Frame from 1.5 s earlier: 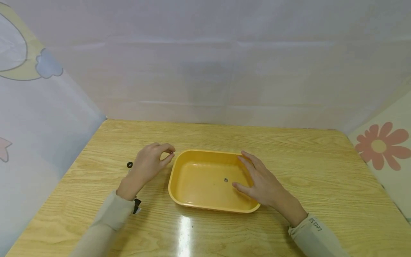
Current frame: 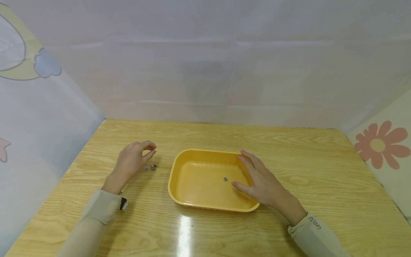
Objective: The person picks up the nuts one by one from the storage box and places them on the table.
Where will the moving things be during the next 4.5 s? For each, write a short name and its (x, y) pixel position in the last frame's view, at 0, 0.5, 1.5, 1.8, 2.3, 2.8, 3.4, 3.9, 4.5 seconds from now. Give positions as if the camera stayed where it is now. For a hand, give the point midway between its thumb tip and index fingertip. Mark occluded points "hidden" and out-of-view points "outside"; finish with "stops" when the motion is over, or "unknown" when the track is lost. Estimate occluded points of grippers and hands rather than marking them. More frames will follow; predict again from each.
tiny silver nut: (155, 150) (151, 150) (144, 153) (143, 154) (143, 156) (143, 159) (143, 160) (143, 160) hidden
left hand: (158, 151) (154, 151) (147, 155) (146, 155) (146, 157) (146, 160) (147, 161) (147, 161) (150, 156)

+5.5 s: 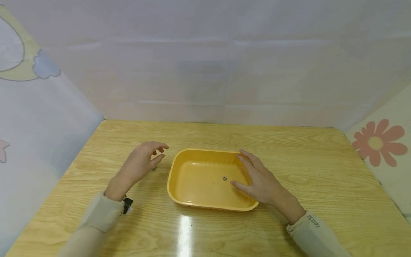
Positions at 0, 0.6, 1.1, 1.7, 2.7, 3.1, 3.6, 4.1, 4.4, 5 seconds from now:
left hand: (169, 153) (185, 157) (196, 162) (206, 167) (218, 171) (223, 172) (226, 174) (229, 177) (230, 178) (229, 182)

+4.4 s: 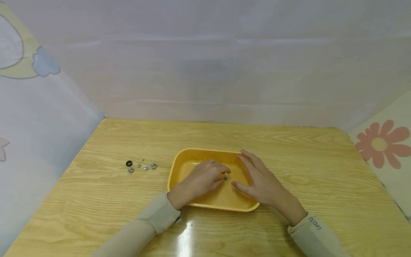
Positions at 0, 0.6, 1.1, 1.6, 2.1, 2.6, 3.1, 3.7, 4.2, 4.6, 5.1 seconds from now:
small silver nut: (225, 178) (225, 178) (225, 178) (224, 178) (223, 178) (222, 178) (221, 177) (221, 176) (219, 174) (212, 172) (201, 167)
left hand: (231, 178) (230, 182) (229, 183) (227, 185) (228, 181) (227, 183) (227, 181) (228, 180) (226, 177) (218, 175) (207, 170)

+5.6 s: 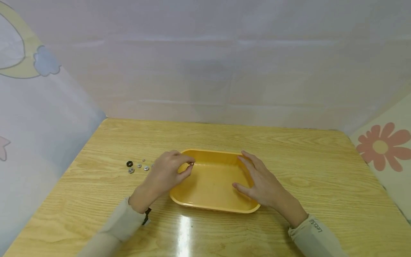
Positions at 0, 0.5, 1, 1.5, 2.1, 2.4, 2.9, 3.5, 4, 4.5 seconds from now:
small silver nut: (192, 163) (178, 159) (164, 158) (155, 158) (143, 158) (137, 158) (130, 160) (125, 162) (122, 166) (120, 170)
left hand: (197, 166) (183, 161) (167, 160) (158, 160) (146, 160) (140, 159) (133, 162) (127, 165) (124, 169) (124, 172)

